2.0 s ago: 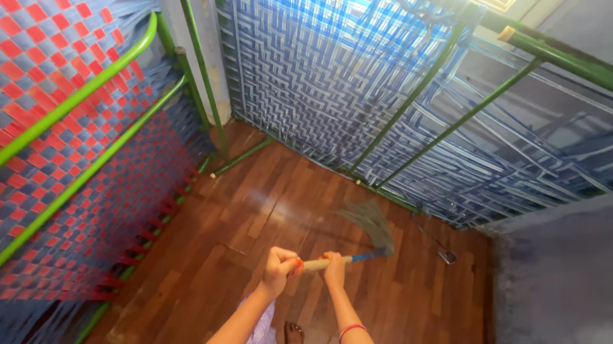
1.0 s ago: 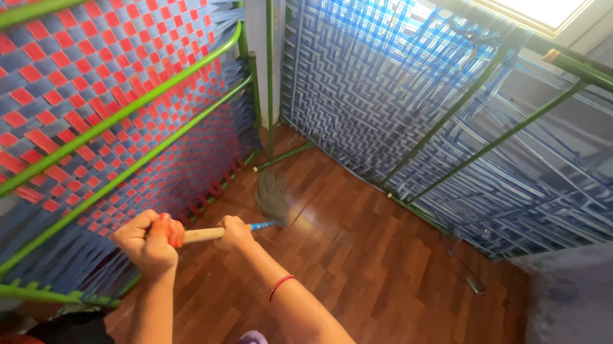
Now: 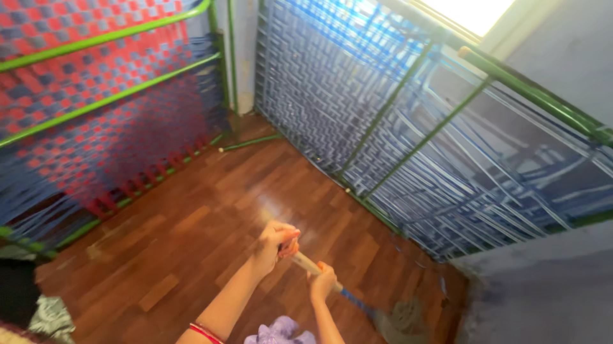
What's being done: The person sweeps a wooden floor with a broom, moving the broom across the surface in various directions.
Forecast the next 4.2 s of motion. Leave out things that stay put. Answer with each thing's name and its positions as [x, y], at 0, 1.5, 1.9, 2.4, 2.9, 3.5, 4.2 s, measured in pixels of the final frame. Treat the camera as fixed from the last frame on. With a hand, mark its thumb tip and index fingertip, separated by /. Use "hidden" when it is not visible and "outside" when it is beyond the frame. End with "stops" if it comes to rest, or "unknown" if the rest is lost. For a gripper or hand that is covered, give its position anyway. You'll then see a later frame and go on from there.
string mop with wooden and blue handle: [345, 293] [261, 337] outside outside outside outside outside
left hand: [293, 229]/[281, 247] [130, 322]/[133, 339] outside outside outside outside outside
right hand: [311, 266]/[320, 261] [221, 319]/[229, 312] outside outside outside outside outside

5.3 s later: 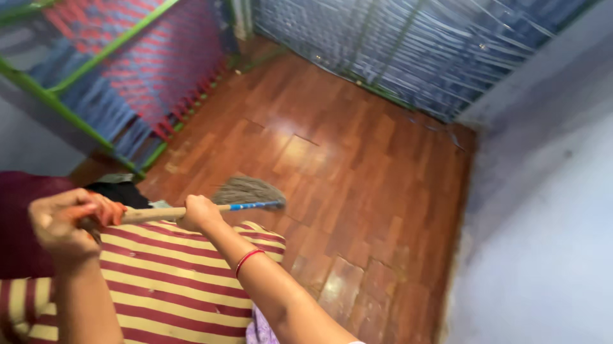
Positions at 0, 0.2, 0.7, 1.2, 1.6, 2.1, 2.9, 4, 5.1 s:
string mop with wooden and blue handle: [222, 208] [298, 232] [389, 281] [248, 178] [202, 185] [304, 192] [443, 243] [264, 121] [379, 93]
left hand: [83, 209]/[99, 223] [187, 199]/[197, 211] [329, 228]/[319, 235] [204, 223]/[205, 231] [160, 235]/[162, 233] [245, 240]/[250, 240] [403, 194]/[393, 199] [216, 103]/[214, 105] [341, 54]/[336, 61]
right hand: [180, 218]/[186, 214] [254, 228]/[262, 225] [348, 252]/[350, 251] [214, 198]/[220, 199] [176, 214]/[186, 212] [273, 207]/[273, 207] [396, 220]/[398, 224] [237, 141]/[235, 143] [360, 91]/[358, 100]

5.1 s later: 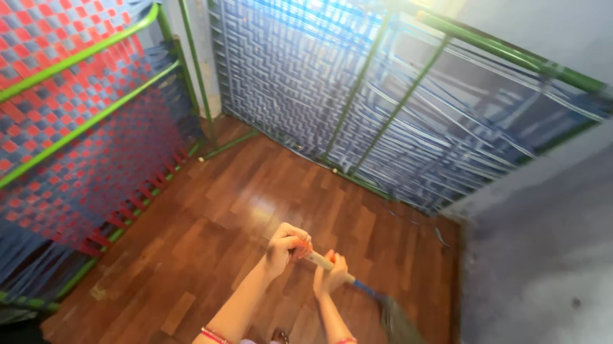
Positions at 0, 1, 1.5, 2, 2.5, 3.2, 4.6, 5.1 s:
string mop with wooden and blue handle: [353, 281] [278, 194] [378, 254] [325, 241] [128, 272] [254, 310] [364, 294] [205, 280]
left hand: [300, 246]/[293, 254] [242, 221]/[240, 224] [333, 257]/[330, 262] [263, 236]/[262, 253] outside [106, 313]/[113, 325] [328, 300]/[309, 317] [123, 321]/outside
right hand: [330, 251]/[328, 262] [249, 209]/[247, 210] [345, 256]/[347, 253] [291, 235]/[293, 236] [102, 291]/[102, 281] [211, 318]/[215, 308] [325, 268]/[329, 274] [175, 292]/[174, 287]

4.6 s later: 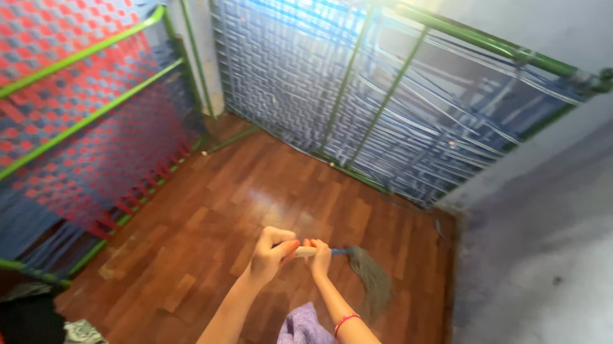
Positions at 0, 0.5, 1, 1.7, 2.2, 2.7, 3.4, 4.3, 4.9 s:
string mop with wooden and blue handle: [337, 252] [194, 237] [232, 245] [461, 242] [423, 223] [269, 208] [248, 253] [457, 230] [385, 222]
left hand: [296, 242]/[278, 256] [119, 246]/[119, 267] [97, 266]/[108, 287] [434, 229]/[427, 238] [394, 203]/[385, 212] [238, 215]/[235, 234] [123, 261]/[132, 280] [412, 204]/[411, 208] [341, 201]/[334, 210]
right hand: [307, 239]/[311, 245] [170, 257]/[169, 253] [196, 274]/[204, 263] [425, 239]/[422, 242] [382, 221]/[386, 228] [242, 215]/[242, 222] [211, 269]/[217, 263] [415, 239]/[416, 235] [343, 225]/[344, 225]

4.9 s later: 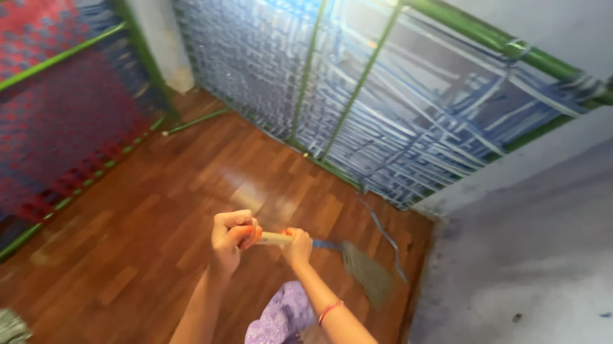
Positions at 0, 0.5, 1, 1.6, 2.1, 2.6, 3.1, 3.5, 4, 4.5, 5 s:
string mop with wooden and blue handle: [319, 245] [158, 241] [245, 270] [512, 306] [501, 251] [458, 214] [480, 194] [510, 124] [455, 217] [446, 325] [375, 242]
left hand: [246, 231]/[236, 241] [48, 290]/[50, 294] [100, 268]/[104, 276] outside [516, 302]/[507, 290] [459, 218]/[451, 212] [487, 72]/[469, 81] [519, 53]/[496, 57] [447, 205]/[439, 206] [457, 210]/[442, 213] [327, 171]/[309, 177]
right hand: [283, 235]/[284, 234] [132, 257]/[131, 252] [201, 272]/[202, 267] [456, 265]/[459, 287] [455, 241]/[460, 247] [416, 213]/[418, 219] [439, 175]/[436, 184] [473, 131]/[471, 147] [419, 207]/[419, 215] [409, 270]/[405, 277] [329, 211]/[334, 228]

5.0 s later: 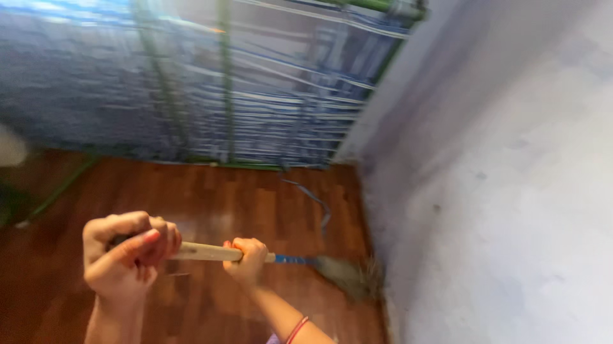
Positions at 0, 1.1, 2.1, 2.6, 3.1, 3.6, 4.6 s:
string mop with wooden and blue handle: [273, 258] [91, 289] outside outside outside outside outside
left hand: [144, 240]/[126, 259] outside outside outside outside outside unknown
right hand: [227, 243]/[241, 256] [68, 307]/[64, 305] [201, 341]/[205, 340] outside outside outside outside

